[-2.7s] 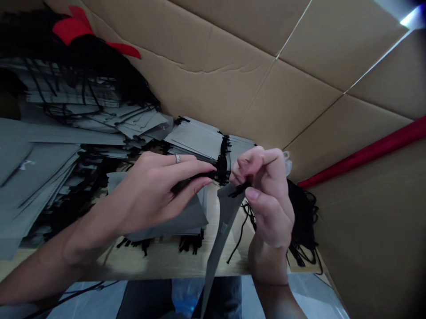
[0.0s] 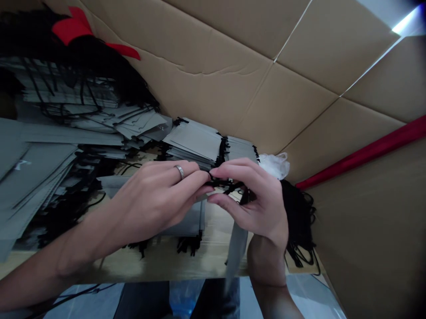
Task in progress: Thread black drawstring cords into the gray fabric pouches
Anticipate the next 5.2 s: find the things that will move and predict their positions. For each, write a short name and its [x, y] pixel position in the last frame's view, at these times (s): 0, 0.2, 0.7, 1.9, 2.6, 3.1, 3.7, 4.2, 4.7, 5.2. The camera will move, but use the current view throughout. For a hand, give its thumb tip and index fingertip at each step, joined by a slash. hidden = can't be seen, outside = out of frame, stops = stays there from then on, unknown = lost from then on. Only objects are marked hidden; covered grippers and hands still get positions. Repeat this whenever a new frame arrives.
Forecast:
gray INTEX pouch with black drawstring: [120, 188] [197, 208] [177, 223] [156, 264] [145, 280] [163, 287] [169, 222] [172, 225] [163, 241] [172, 247]
gray INTEX pouch with black drawstring: [236, 246] [215, 232] [214, 233] [230, 239] [227, 260] [229, 267] [249, 243] [237, 235] [240, 246] [242, 243]
left hand: [210, 186]/[202, 189] [202, 184]/[215, 184] [207, 175]/[214, 183] [197, 193]/[184, 217] [199, 197]/[177, 227] [194, 202]/[172, 228] [188, 180]/[178, 197] [192, 185]/[183, 196] [188, 182]/[173, 207] [197, 190]/[177, 214]
right hand: [208, 197]/[213, 180] [214, 185]/[214, 183] [209, 187]/[209, 190] [203, 212]/[214, 198] [207, 214]/[218, 209] [214, 234]/[226, 210] [210, 204]/[221, 179] [216, 184]/[220, 184] [204, 210]/[214, 184] [204, 216]/[218, 207]

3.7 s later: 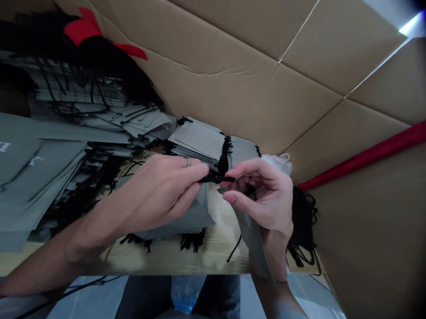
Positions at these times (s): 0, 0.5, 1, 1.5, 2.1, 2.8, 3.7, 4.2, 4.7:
gray INTEX pouch with black drawstring: [176, 217] [179, 220] [172, 233] [180, 239] [173, 258] [184, 228] [190, 223] [194, 218] [177, 217]
gray INTEX pouch with black drawstring: [253, 237] [241, 231] [245, 240] [247, 237] [248, 236] [233, 218] [235, 230] [237, 224] [226, 217]
left hand: [194, 177]/[185, 193] [198, 182]/[189, 193] [194, 179]/[181, 202] [204, 187]/[184, 208] [218, 184]/[203, 199] [216, 177]/[199, 193] [218, 181]/[207, 192] [208, 167]/[195, 175] [110, 163]/[139, 188]
right hand: [215, 201]/[227, 177] [221, 182]/[225, 182] [211, 206]/[219, 182] [210, 212]/[224, 204] [215, 192]/[222, 171] [241, 180]/[265, 183] [242, 174]/[265, 171] [240, 168]/[240, 167] [211, 174]/[213, 173]

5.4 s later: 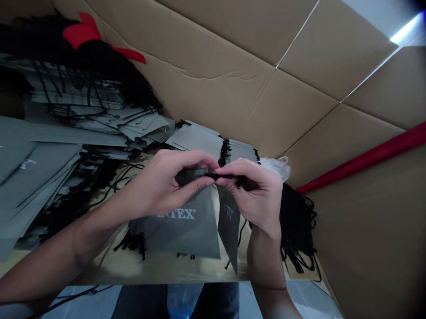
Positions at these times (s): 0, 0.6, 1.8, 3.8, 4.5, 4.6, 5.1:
gray INTEX pouch with black drawstring: [181, 217] [189, 211] [200, 202] [215, 251] [209, 230] [214, 232] [212, 253]
gray INTEX pouch with black drawstring: [229, 222] [230, 226] [244, 232] [247, 254] [244, 241] [247, 244] [232, 232]
left hand: [214, 178]/[218, 174] [215, 179]/[219, 174] [220, 172]/[221, 172] [206, 198]/[212, 203] unknown
right hand: [213, 179]/[213, 176] [221, 175]/[225, 174] [226, 175]/[223, 177] [216, 198]/[219, 197] [222, 186]/[217, 193] [222, 186]/[218, 191] [223, 183]/[222, 186]

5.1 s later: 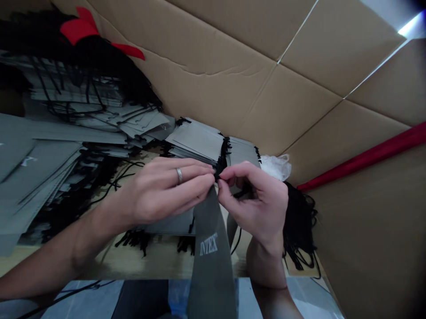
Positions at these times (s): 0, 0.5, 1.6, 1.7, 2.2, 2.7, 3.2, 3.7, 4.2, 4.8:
gray INTEX pouch with black drawstring: [210, 250] [187, 251] [216, 222] [213, 222] [194, 221] [187, 211] [158, 240] [147, 247] [204, 236] [217, 246]
gray INTEX pouch with black drawstring: [231, 229] [228, 216] [259, 247] [257, 245] [246, 243] [239, 229] [241, 236] [242, 239] [263, 254] hidden
left hand: [208, 185]/[213, 185] [208, 184]/[208, 183] [221, 184]/[223, 183] [221, 184]/[222, 184] [222, 184]/[222, 186] [215, 176]/[215, 181] [212, 178]/[212, 191] [210, 186]/[209, 196] [204, 188]/[206, 197] [219, 182]/[222, 180]
right hand: [223, 180]/[221, 183] [218, 179]/[214, 186] [221, 175]/[224, 181] [220, 175]/[224, 181] [217, 178]/[220, 178] [221, 180]/[223, 173] [213, 189]/[218, 186] [205, 197]/[212, 190] [206, 192]/[216, 191] [212, 183]/[236, 181]

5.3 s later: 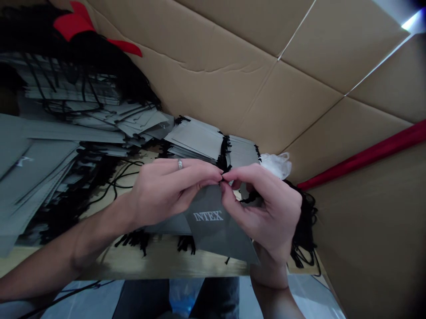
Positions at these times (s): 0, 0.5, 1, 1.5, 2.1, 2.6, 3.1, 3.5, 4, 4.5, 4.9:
gray INTEX pouch with black drawstring: [212, 222] [222, 222] [226, 227] [235, 228] [211, 222] [205, 222] [179, 238] [209, 244] [213, 230] [198, 250] [148, 262]
gray INTEX pouch with black drawstring: hidden [257, 257] [265, 252] [263, 252] [255, 243] [252, 231] [253, 236] [262, 246] [263, 244] [264, 242] [247, 236]
left hand: [210, 178]/[223, 184] [213, 179]/[216, 184] [210, 180]/[211, 188] [209, 186]/[211, 187] [225, 181]/[235, 173] [221, 179]/[222, 183] [214, 185]/[217, 200] [214, 186]/[218, 190] [216, 185]/[217, 185] [215, 184]/[225, 201] [222, 193]/[219, 209]
right hand: [227, 180]/[221, 183] [228, 177]/[222, 183] [229, 180]/[224, 187] [224, 184]/[224, 187] [230, 180]/[237, 166] [228, 180]/[235, 172] [216, 194]/[225, 190] [207, 194]/[223, 190] [217, 190]/[225, 187] [221, 196]/[234, 194] [222, 202]/[231, 191]

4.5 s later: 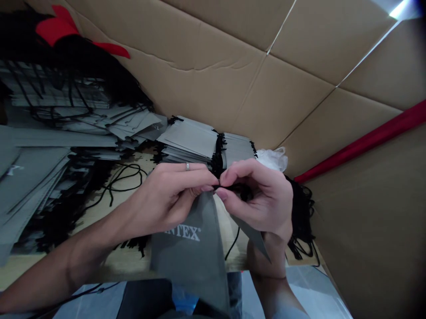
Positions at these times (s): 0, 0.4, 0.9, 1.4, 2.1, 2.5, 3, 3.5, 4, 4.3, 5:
gray INTEX pouch with black drawstring: [188, 246] [135, 261] [153, 252] [170, 248] [177, 242] [176, 243] [209, 216] [213, 222] stops
gray INTEX pouch with black drawstring: [253, 235] [235, 230] [217, 228] [226, 239] [227, 236] [227, 236] [237, 236] [245, 235] [238, 239] [242, 240] [248, 242]
left hand: [204, 181]/[216, 198] [210, 189]/[208, 206] [210, 171]/[208, 183] [215, 178]/[218, 179] [215, 181]/[229, 179] [216, 183]/[229, 180] [212, 172]/[221, 175] [205, 177]/[215, 177] [199, 184]/[204, 188] [199, 189]/[206, 191] [204, 186]/[205, 190]
right hand: [211, 193]/[223, 190] [210, 199]/[219, 188] [244, 177]/[258, 184] [242, 171]/[267, 177] [242, 169]/[267, 177] [240, 169]/[262, 174] [218, 175]/[217, 175] [220, 176]/[215, 179] [213, 181]/[207, 185] [215, 182]/[209, 189] [217, 182]/[215, 188]

